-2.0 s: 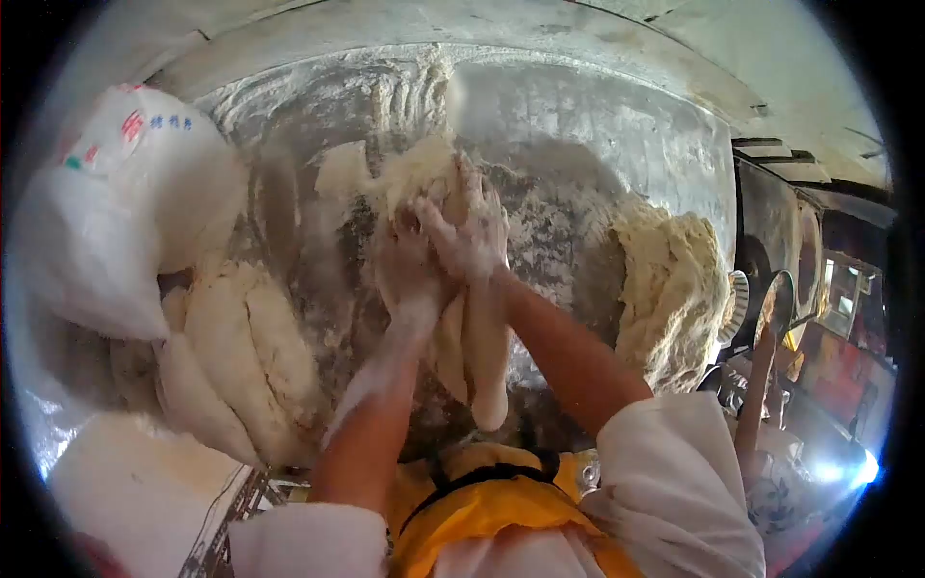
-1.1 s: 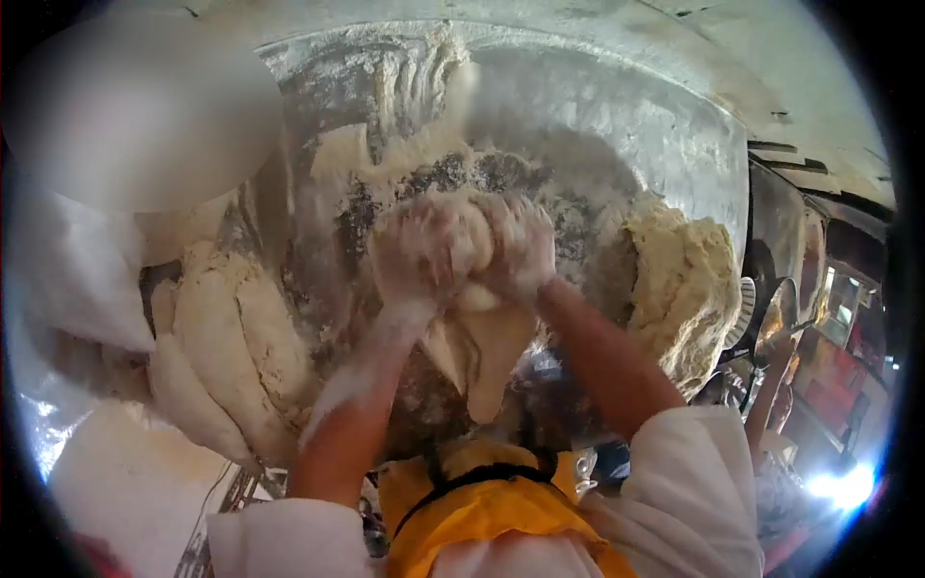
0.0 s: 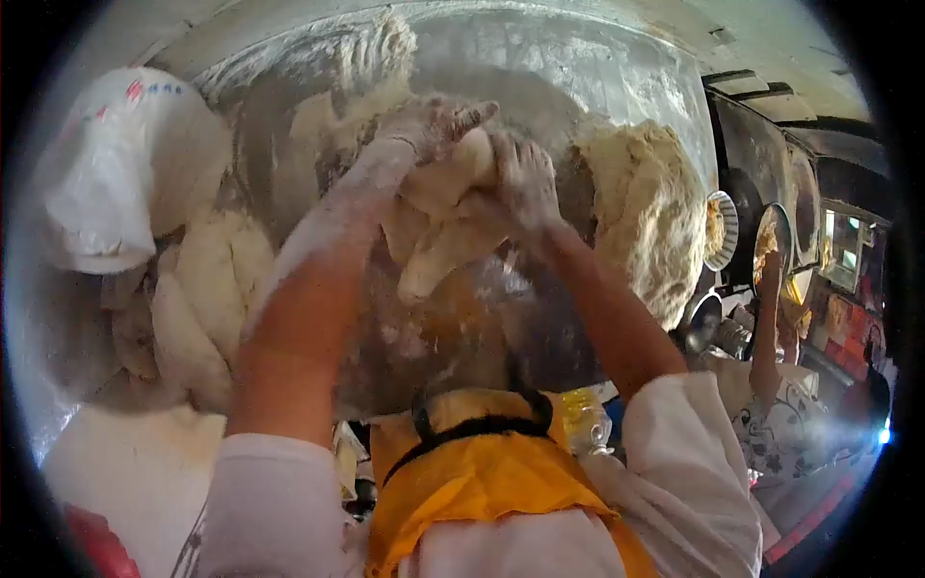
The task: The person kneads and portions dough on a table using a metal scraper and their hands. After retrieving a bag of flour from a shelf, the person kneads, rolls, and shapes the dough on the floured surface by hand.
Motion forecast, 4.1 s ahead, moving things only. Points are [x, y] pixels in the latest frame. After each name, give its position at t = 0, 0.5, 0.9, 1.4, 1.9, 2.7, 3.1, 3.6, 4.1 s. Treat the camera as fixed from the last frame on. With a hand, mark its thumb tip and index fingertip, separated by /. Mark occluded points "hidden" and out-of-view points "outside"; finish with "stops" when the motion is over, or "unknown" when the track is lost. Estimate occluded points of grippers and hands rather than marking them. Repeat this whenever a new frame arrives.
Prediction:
smooth lump of dough: [451, 202] [441, 186] [439, 213] [445, 177] [417, 244] [417, 240] [430, 206] [447, 273] [449, 185]
left hand: [433, 145]/[431, 114] [435, 155]/[433, 126] [442, 176]/[450, 146] [441, 172]/[434, 142] [403, 257]/[381, 225] [425, 213]/[381, 159] [419, 152]/[392, 115] [433, 237]/[429, 205] [465, 164]/[453, 124]
right hand: [481, 196]/[494, 147] [470, 174]/[465, 147] [472, 221]/[468, 171] [465, 160]/[470, 121] [453, 313]/[437, 267] [418, 296]/[415, 269] [398, 147]/[435, 105] [459, 292]/[472, 261] [456, 163]/[475, 115]

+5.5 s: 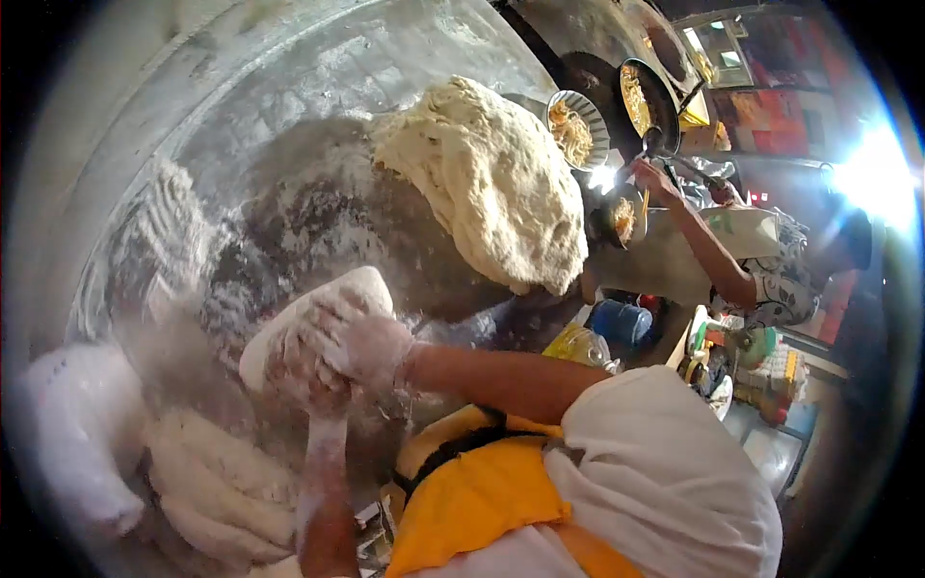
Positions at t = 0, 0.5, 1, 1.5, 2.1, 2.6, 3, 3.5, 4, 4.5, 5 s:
smooth lump of dough: [318, 329] [285, 277] [274, 287] [288, 323] [267, 328] [376, 272] [351, 232] [324, 341] [300, 331] [313, 359] [284, 307]
left hand: [289, 337]/[276, 316] [249, 240]/[237, 220] [263, 260]/[247, 240] [255, 296]/[221, 267] [252, 338]/[222, 312] [369, 303]/[325, 284] [346, 249]/[306, 218] [314, 363]/[288, 346] [267, 302]/[235, 288] [270, 321]/[246, 299] [264, 275]/[236, 254]
right hand: [342, 366]/[304, 318] [261, 238]/[251, 216] [278, 296]/[256, 248] [306, 357]/[266, 298] [300, 359]/[272, 299] [409, 286]/[435, 233] [362, 213]/[373, 180] [323, 336]/[329, 285] [251, 296]/[256, 243] [314, 354]/[308, 332] [267, 277]/[256, 240]

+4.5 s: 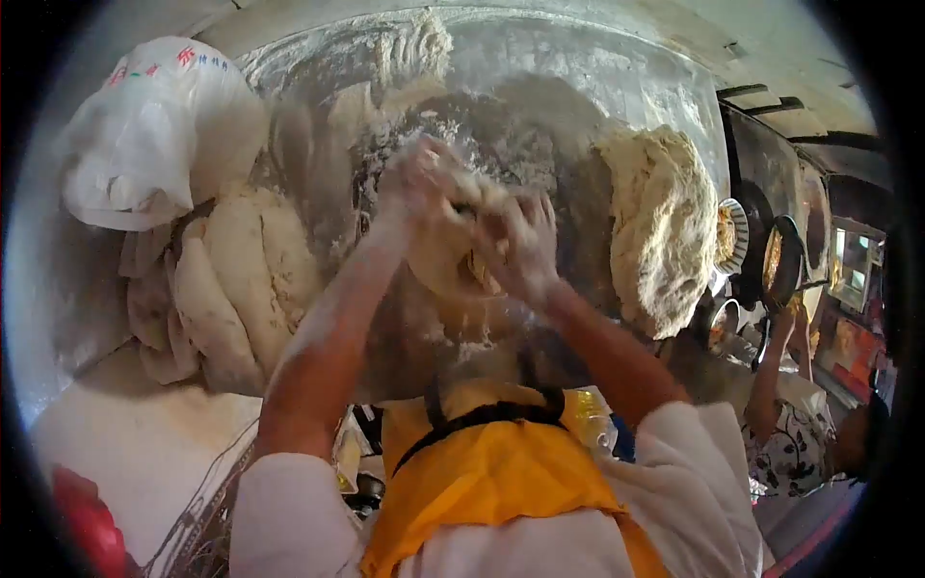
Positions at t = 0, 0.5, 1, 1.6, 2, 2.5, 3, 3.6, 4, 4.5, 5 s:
smooth lump of dough: [460, 234] [465, 190] [478, 248] [475, 180] [469, 200] [463, 219] [440, 235] [442, 252] stops
left hand: [445, 183]/[440, 153] [468, 149]/[460, 118] [467, 246]/[469, 225] [462, 150]/[461, 132] [471, 175]/[464, 147] [454, 193]/[453, 161] [425, 251]/[404, 207] [441, 51]/[418, 13] [481, 45]/[482, 41] [298, 67]/[285, 49] [374, 45]/[358, 25]
right hand: [482, 222]/[495, 202] [470, 152]/[480, 124] [484, 283]/[494, 237] [476, 178]/[496, 129] [472, 207]/[485, 156] [477, 254]/[482, 192] [474, 256]/[479, 201] [537, 165]/[560, 133] stops

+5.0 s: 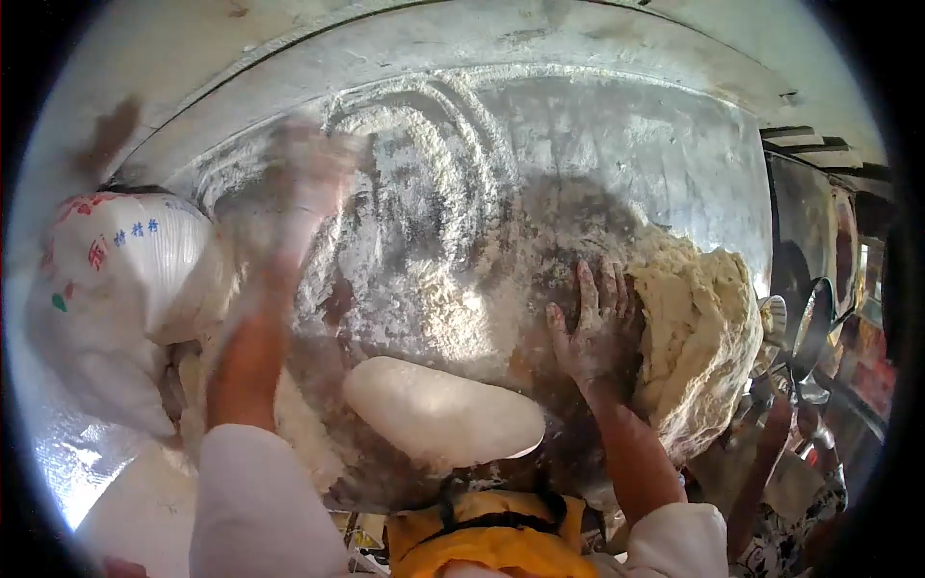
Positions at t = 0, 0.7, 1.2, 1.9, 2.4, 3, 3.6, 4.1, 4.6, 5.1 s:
smooth lump of dough: [444, 413] [444, 413] [444, 413] [444, 413] [445, 383] [529, 266] [523, 284] [520, 319] stops
left hand: [334, 142]/[308, 116] [481, 306]/[496, 248] [481, 228]/[503, 184] [358, 349]/[371, 315] [454, 406]/[423, 373] [506, 405]/[510, 369] [430, 421]/[416, 379] [429, 439]/[412, 406] [294, 487]/[261, 468] [305, 484]/[271, 464]
right hand: [560, 308]/[586, 265] [562, 309]/[590, 263] [566, 307]/[592, 267] [568, 315]/[590, 274] [484, 434]/[498, 386] [544, 266]/[577, 206] [546, 274]/[581, 210] [543, 402]/[588, 360] [455, 457]/[497, 425] [482, 469]/[518, 451]

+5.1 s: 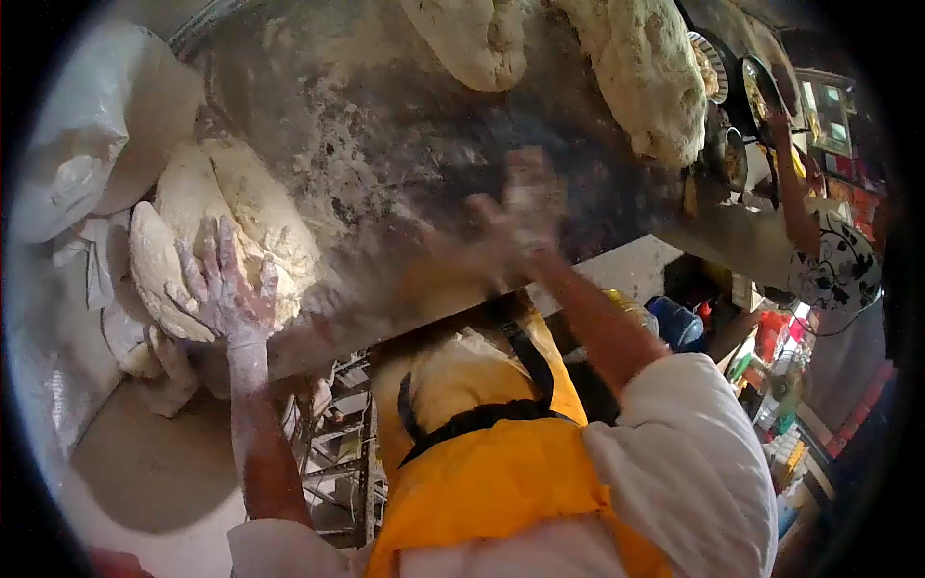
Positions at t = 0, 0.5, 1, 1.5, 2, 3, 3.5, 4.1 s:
smooth lump of dough: [470, 29] [470, 29] [470, 29] [458, 1] [465, 59] [497, 65] [458, 49] [472, 61]
left hand: [270, 256]/[226, 215] [261, 260]/[223, 223] [403, 138]/[357, 101] [442, 18]/[393, 5] [428, 82]/[384, 59] [485, 70]/[456, 38] [417, 6]/outside [438, 53]/[415, 36]
right hand: [483, 199]/[512, 154] [483, 227]/[489, 177] [541, 151]/[549, 104] [470, 21]/outside [487, 38]/[495, 16] [500, 83]/[495, 47] [432, 39]/[432, 2] [454, 71]/[447, 31]

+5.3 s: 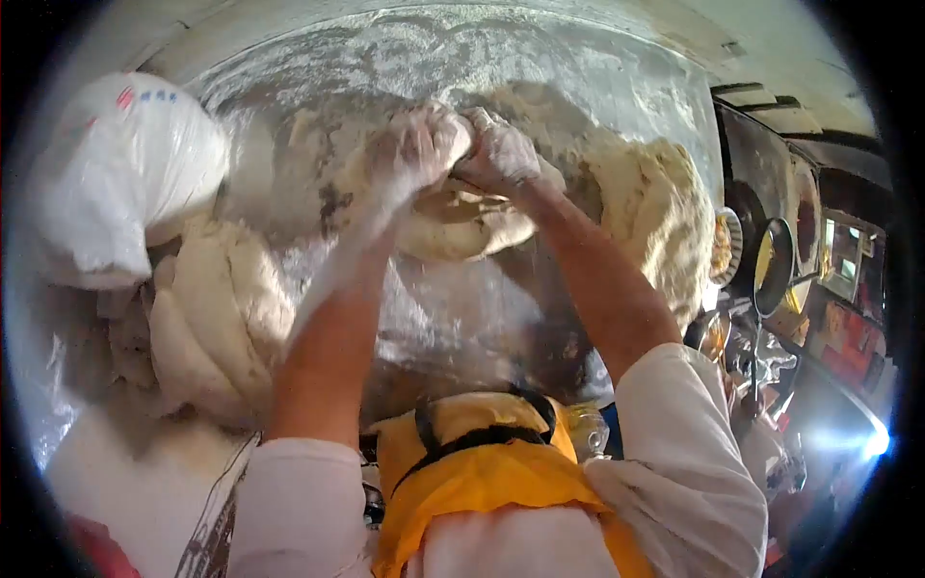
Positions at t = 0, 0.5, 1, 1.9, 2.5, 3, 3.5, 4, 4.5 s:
smooth lump of dough: [462, 199] [441, 226] [426, 262] [438, 222] [465, 274] [461, 292] [447, 267] [460, 282] [459, 220]
left hand: [440, 146]/[437, 121] [434, 238]/[425, 198] [409, 283]/[408, 255] [409, 204]/[367, 158] [455, 234]/[439, 195] [451, 213]/[449, 183] [481, 261]/[472, 226] [451, 230]/[461, 196] [443, 192]/[426, 158]
right hand: [447, 184]/[465, 141] [445, 257]/[457, 195] [451, 325]/[453, 269] [448, 246]/[463, 207] [451, 207]/[488, 171] [504, 232]/[500, 229] [466, 252]/[476, 202] [487, 300]/[493, 257] [454, 201]/[468, 152]

